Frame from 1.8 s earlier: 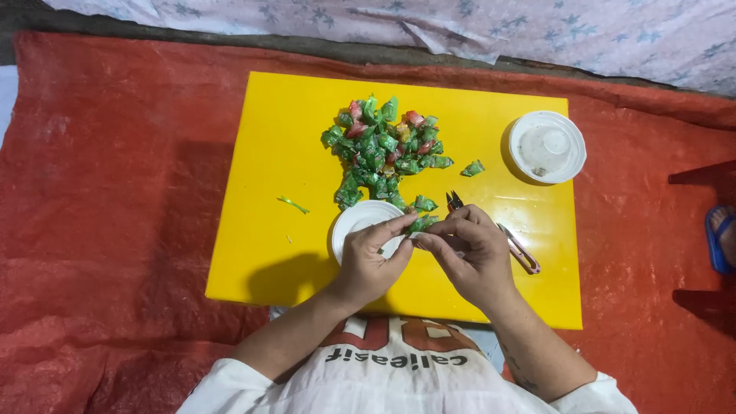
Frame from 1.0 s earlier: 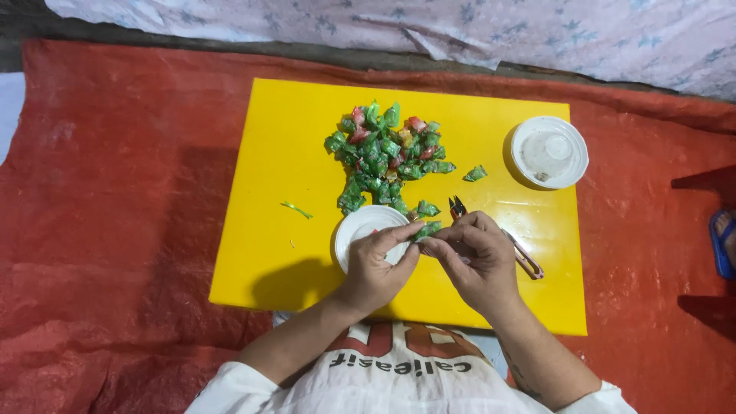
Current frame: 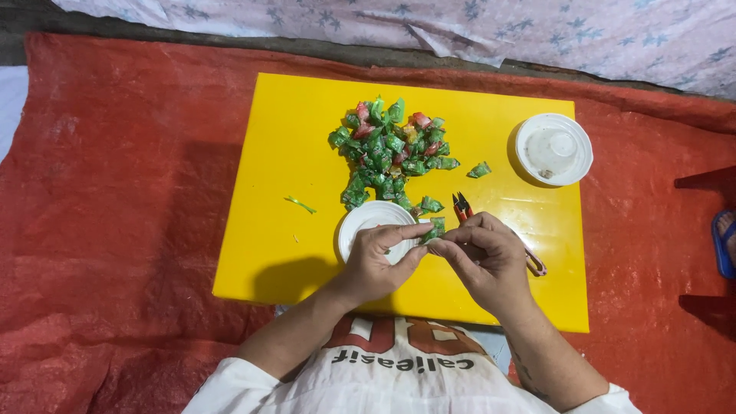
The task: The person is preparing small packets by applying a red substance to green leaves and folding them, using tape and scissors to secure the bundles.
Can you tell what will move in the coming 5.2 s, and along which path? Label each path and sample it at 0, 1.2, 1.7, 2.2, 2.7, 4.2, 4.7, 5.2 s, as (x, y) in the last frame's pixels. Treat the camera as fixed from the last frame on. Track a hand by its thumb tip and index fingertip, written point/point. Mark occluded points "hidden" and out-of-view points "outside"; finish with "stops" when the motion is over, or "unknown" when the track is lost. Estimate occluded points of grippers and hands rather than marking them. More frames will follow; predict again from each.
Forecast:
small folded green packet: (429, 236) (424, 241) (424, 242) (424, 242) (426, 239) (429, 247) (429, 262) (422, 238)
left hand: (419, 251)/(430, 229) (416, 253)/(425, 229) (418, 254)/(427, 230) (418, 253)/(428, 230) (419, 250)/(430, 229) (419, 250)/(426, 246) (415, 256)/(427, 256) (420, 241)/(427, 238)
right hand: (437, 245)/(439, 240) (433, 248)/(435, 245) (433, 247)/(436, 244) (434, 246)/(437, 243) (432, 244)/(436, 240) (440, 257)/(438, 245) (438, 266)/(436, 261) (437, 258)/(433, 244)

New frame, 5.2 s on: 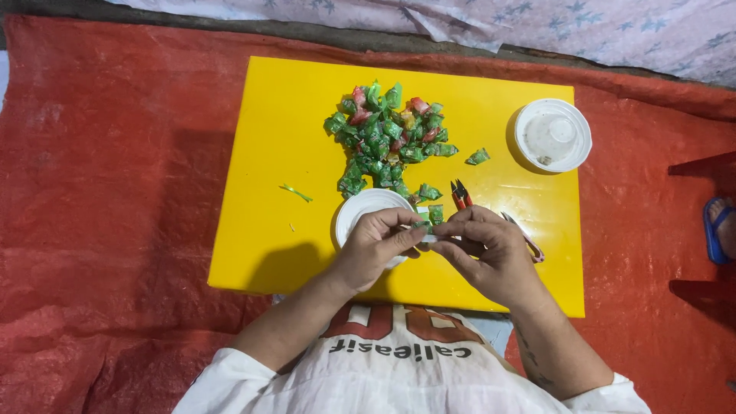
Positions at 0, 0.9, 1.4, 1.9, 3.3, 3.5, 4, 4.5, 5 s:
small folded green packet: (422, 228) (408, 208) (398, 205) (402, 209) (410, 208) (410, 206) (412, 205) (417, 202) (409, 207)
roll of white tape: hidden (445, 205) (436, 196) (435, 198) (451, 214) (453, 214) (441, 201) (455, 211) (488, 182)
red thread snips: (461, 198) (461, 192) (475, 202) (429, 244) (426, 243) (424, 242) (482, 204) (476, 225) (476, 225)
left hand: (421, 231)/(427, 227) (402, 191)/(408, 191) (389, 191)/(397, 188) (391, 194)/(397, 193) (408, 209)/(417, 206) (406, 210)/(416, 206) (409, 205)/(414, 204) (412, 205)/(419, 202) (402, 212)/(409, 208)
right hand: (437, 249)/(434, 235) (467, 217)/(469, 198) (478, 215)/(476, 197) (439, 233)/(421, 225) (442, 232)/(421, 230) (441, 231)/(422, 230) (485, 212)/(486, 204) (466, 224)/(496, 185) (484, 205)/(496, 192)

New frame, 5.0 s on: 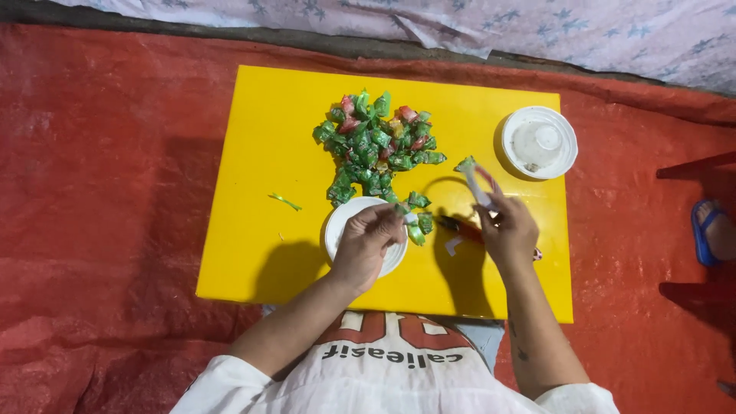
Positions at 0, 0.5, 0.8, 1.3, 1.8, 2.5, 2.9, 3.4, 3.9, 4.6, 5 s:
small folded green packet: (403, 212) (417, 219) (416, 219) (422, 228) (424, 235) (422, 237) (414, 245) (414, 248) (418, 245) (413, 245) (419, 231)
roll of white tape: (481, 186) (479, 210) stops
left hand: (396, 217)/(403, 213) (408, 237)/(411, 226) (411, 234)/(403, 217) (415, 235)/(418, 225) (415, 237)/(425, 229) (408, 241)/(411, 233) (407, 235)/(417, 227) (410, 236)/(420, 229) (411, 240)/(422, 230) (409, 236)/(417, 227) (412, 234)/(416, 221)
right hand: (477, 209)/(489, 196) (432, 236)/(427, 218) (428, 243)/(426, 222) (429, 241)/(427, 219) (430, 245)/(427, 231) (434, 244)/(431, 235) (430, 253)/(418, 244) (432, 254)/(419, 245) (430, 251)/(418, 241) (430, 254)/(419, 244) (422, 242)/(418, 219)

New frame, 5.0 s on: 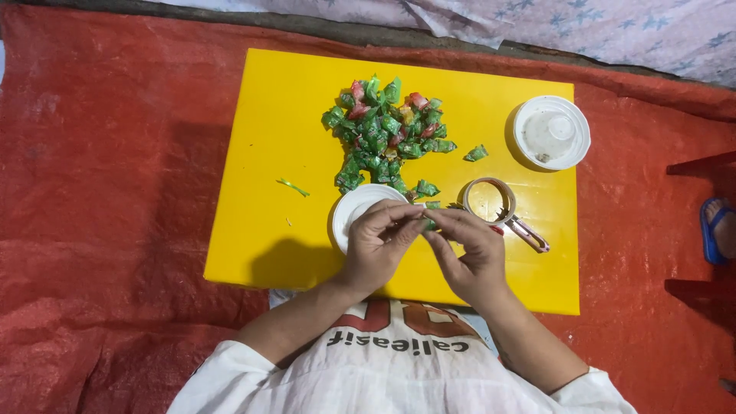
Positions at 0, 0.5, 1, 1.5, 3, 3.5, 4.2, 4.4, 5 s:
small folded green packet: (427, 222) (422, 219) (425, 217) (431, 215) (435, 217) (433, 218) (444, 227) (445, 230) (426, 220)
left hand: (420, 224)/(424, 211) (415, 222)/(420, 218) (411, 212)/(416, 215) (423, 229)/(429, 213) (422, 233)/(426, 229) (418, 234)/(424, 230) (428, 226)/(434, 215) (438, 240)/(457, 222) (419, 226)/(425, 214)
right hand: (429, 233)/(426, 210) (426, 224)/(422, 218) (421, 225)/(426, 205) (442, 220)/(442, 204) (450, 224)/(449, 211) (448, 224)/(448, 211) (445, 205)/(448, 201) (444, 207)/(445, 203) (429, 232)/(432, 216)

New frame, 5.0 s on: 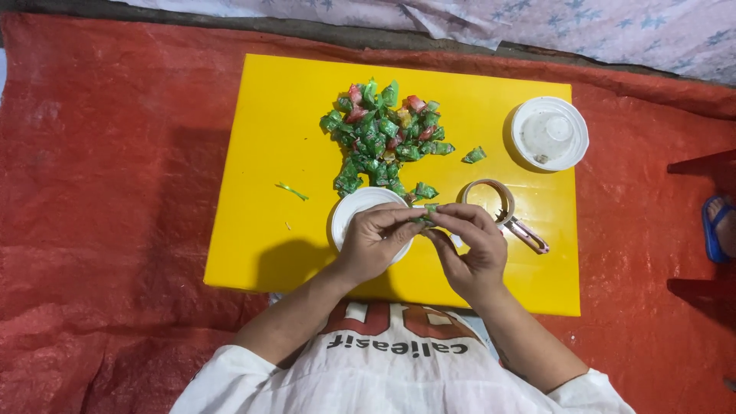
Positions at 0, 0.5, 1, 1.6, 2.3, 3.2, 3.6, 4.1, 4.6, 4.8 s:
small folded green packet: (425, 219) (425, 223) (428, 212) (421, 213) (413, 238) (363, 296) hidden hidden hidden (383, 288)
small white tape backing strip: hidden hidden (421, 228) hidden hidden (446, 243) stops
left hand: (419, 225)/(425, 213) (417, 223)/(425, 215) (416, 210)/(424, 212) (414, 207)/(411, 206) (416, 229)/(421, 230) (352, 299)/(342, 299) (378, 289)/(374, 294) (371, 287)/(372, 287) (370, 288)/(374, 276) (379, 299)/(385, 285)
right hand: (428, 231)/(431, 215) (432, 224)/(435, 218) (433, 224)/(429, 232) (475, 253)/(463, 245) (419, 246)/(412, 229) (404, 283)/(406, 273) (401, 275)/(401, 266) (415, 288)/(423, 287) (439, 296)/(438, 281) (433, 286)/(431, 268)

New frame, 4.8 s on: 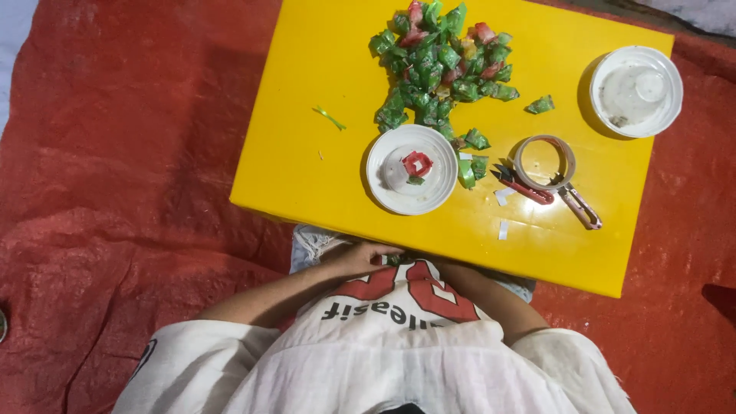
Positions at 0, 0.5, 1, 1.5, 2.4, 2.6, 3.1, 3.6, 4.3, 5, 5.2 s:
small folded green packet: (397, 258) (393, 242) (388, 222) (382, 195) (423, 216) (424, 216) (411, 190) stops
left hand: (391, 268)/(399, 255) (393, 255)/(397, 252) (387, 260)/(386, 254) (385, 199)/(389, 196) (410, 204)/(417, 209) (413, 199)/(421, 212) (408, 197)/(411, 155) (407, 195)/(418, 161) (405, 193)/(419, 160) (408, 197)/(416, 172) (406, 195)/(414, 171)
right hand: (448, 262)/(448, 243) (449, 255)/(436, 238) (416, 252)/(418, 256) (441, 255)/(437, 247) (438, 226)/(436, 205) (436, 222)/(435, 212) (432, 189)/(429, 185) (429, 186)/(426, 181) (426, 182)/(423, 180) stops

